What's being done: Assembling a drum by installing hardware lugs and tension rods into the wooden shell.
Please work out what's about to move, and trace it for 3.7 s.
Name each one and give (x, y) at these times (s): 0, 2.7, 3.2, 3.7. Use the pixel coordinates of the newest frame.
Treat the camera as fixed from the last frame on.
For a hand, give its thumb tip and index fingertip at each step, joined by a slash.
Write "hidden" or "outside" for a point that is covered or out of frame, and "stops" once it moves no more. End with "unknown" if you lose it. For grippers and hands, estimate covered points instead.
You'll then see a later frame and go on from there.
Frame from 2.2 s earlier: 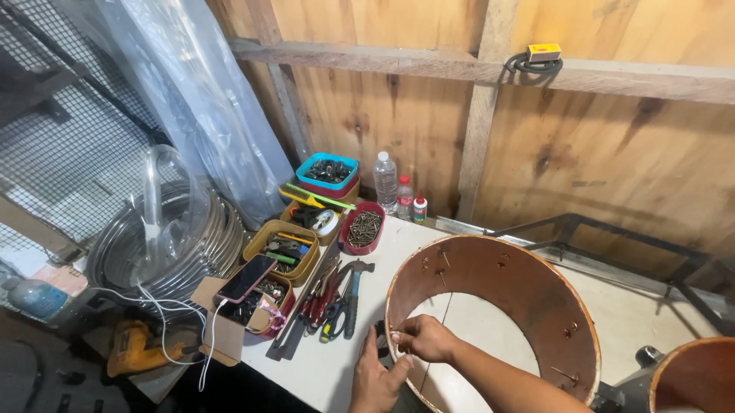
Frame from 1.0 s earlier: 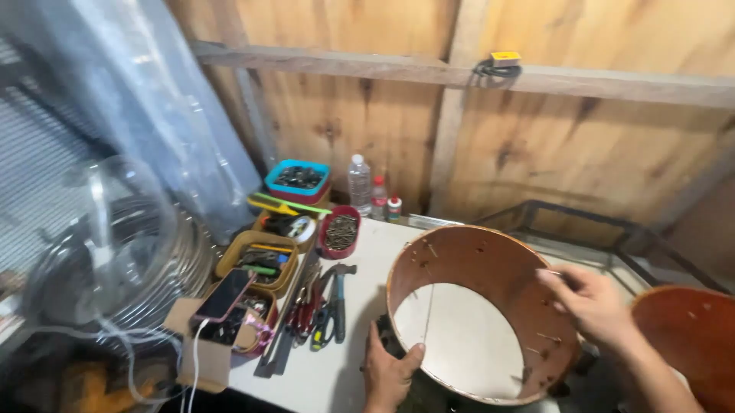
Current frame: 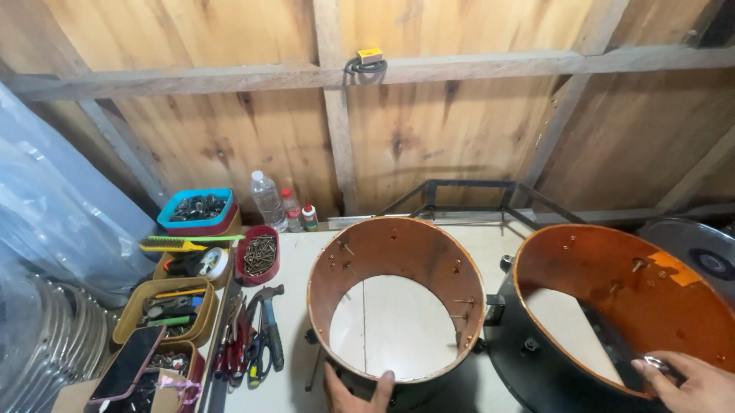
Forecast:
smaller wooden drum shell: (396, 304) (399, 271) stops
black metal drum carrier frame: (471, 195) (523, 208) (527, 202) (523, 193)
left hand: (384, 363)/(321, 360) (358, 305)/(320, 290) (359, 304)/(334, 297) (359, 302)/(339, 292)

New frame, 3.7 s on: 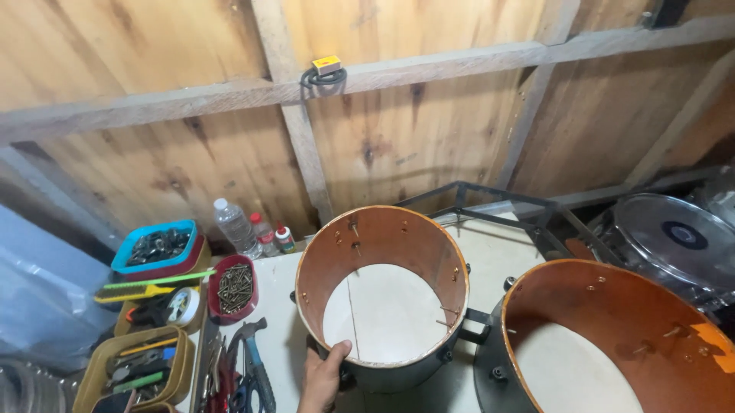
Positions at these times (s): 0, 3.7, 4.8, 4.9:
smaller wooden drum shell: (382, 293) (330, 284) (339, 266) (342, 264)
larger wooden drum shell: (609, 350) (538, 246) (534, 234) (534, 234)
black metal drum carrier frame: (503, 202) (405, 87) stops
small metal socket wrench: hidden (620, 257) (496, 325) (438, 331)
right hand: (688, 197)/(709, 187) (620, 242)/(623, 250) (510, 325)/(499, 309) (447, 330)/(437, 316)

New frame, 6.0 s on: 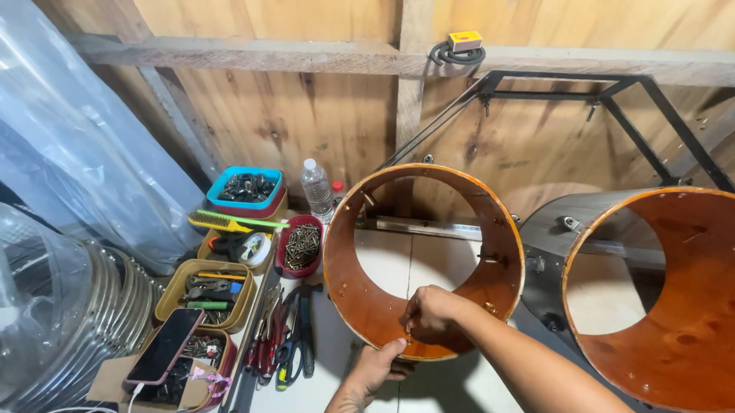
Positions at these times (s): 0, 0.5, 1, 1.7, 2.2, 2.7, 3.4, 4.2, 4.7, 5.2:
right hand: (414, 325)/(406, 326) (416, 329)/(403, 326) (407, 327)/(412, 323) (407, 328)/(416, 329) (406, 327)/(424, 318) (410, 325)/(412, 326) (413, 328)/(429, 321) (405, 324)/(418, 326) (411, 326)/(410, 331) (403, 325)/(419, 329)

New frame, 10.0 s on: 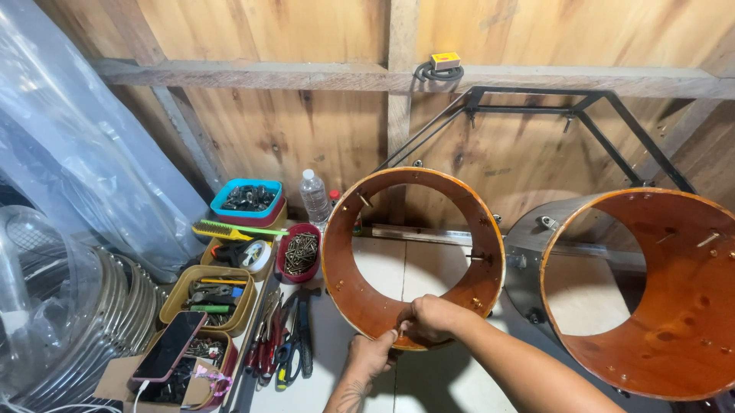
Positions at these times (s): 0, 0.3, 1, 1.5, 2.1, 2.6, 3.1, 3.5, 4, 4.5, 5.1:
left hand: (397, 330)/(392, 335) (395, 332)/(394, 338) (397, 329)/(393, 336) (396, 330)/(394, 337) (395, 330)/(392, 335) (395, 330)/(394, 335) (395, 329)/(391, 336) (403, 353)/(395, 356) (398, 354)/(394, 364) (392, 329)/(391, 342) (393, 327)/(391, 338)
right hand: (404, 327)/(404, 332) (393, 330)/(412, 332) (397, 331)/(416, 332) (409, 326)/(406, 325) (405, 326)/(401, 331) (404, 329)/(418, 322) (407, 326)/(406, 327) (391, 326)/(401, 312) (396, 321)/(404, 317) (404, 328)/(401, 332) (403, 324)/(407, 330)

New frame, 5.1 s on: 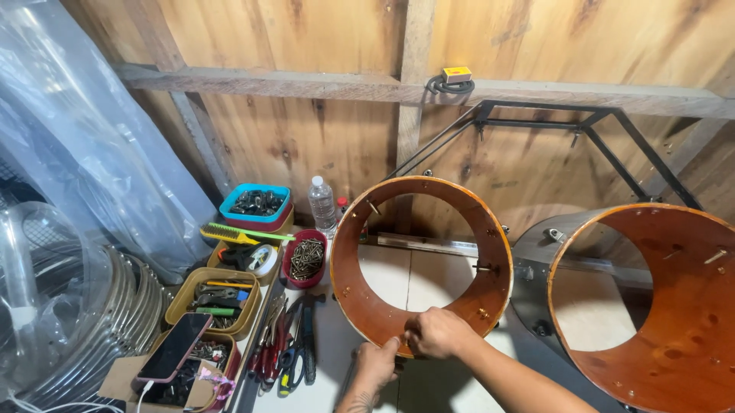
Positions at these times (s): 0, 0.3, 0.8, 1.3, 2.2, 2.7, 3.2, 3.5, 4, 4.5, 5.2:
smaller wooden drum shell: (421, 267) (422, 268) (422, 268) (420, 269) (413, 268) (413, 270) (413, 270) (413, 270) (413, 270) (415, 270) (439, 328)
larger wooden drum shell: (641, 307) (641, 307) (641, 307) (641, 307) (641, 307) (641, 307) (641, 307) (641, 307) (641, 307) (645, 308) (691, 407)
black metal drum carrier frame: (543, 115) (543, 115) (543, 115) (543, 115) (543, 115) (543, 115) (543, 115) (543, 115) (543, 115) (542, 113) (541, 217)
small metal socket wrench: (409, 334) (410, 335) (409, 337) (408, 336) (409, 303) (424, 296) (424, 296) (430, 301) (409, 306) (334, 264) (354, 292)
left hand: (400, 334)/(397, 346) (397, 337)/(396, 348) (398, 338)/(397, 347) (397, 338)/(396, 347) (396, 345)/(389, 370) (424, 315)/(420, 296) (429, 316)/(425, 319) (432, 322)/(431, 317) (408, 312)/(411, 307) (341, 268)/(337, 276) (353, 306)/(350, 310)
right hand: (410, 332)/(414, 338) (413, 331)/(412, 336) (412, 336)/(406, 339) (411, 335)/(416, 341) (419, 307)/(414, 295) (430, 299)/(428, 290) (426, 299)/(428, 290) (439, 311)/(443, 299) (657, 359)/(705, 370) (673, 395)/(681, 380) outside

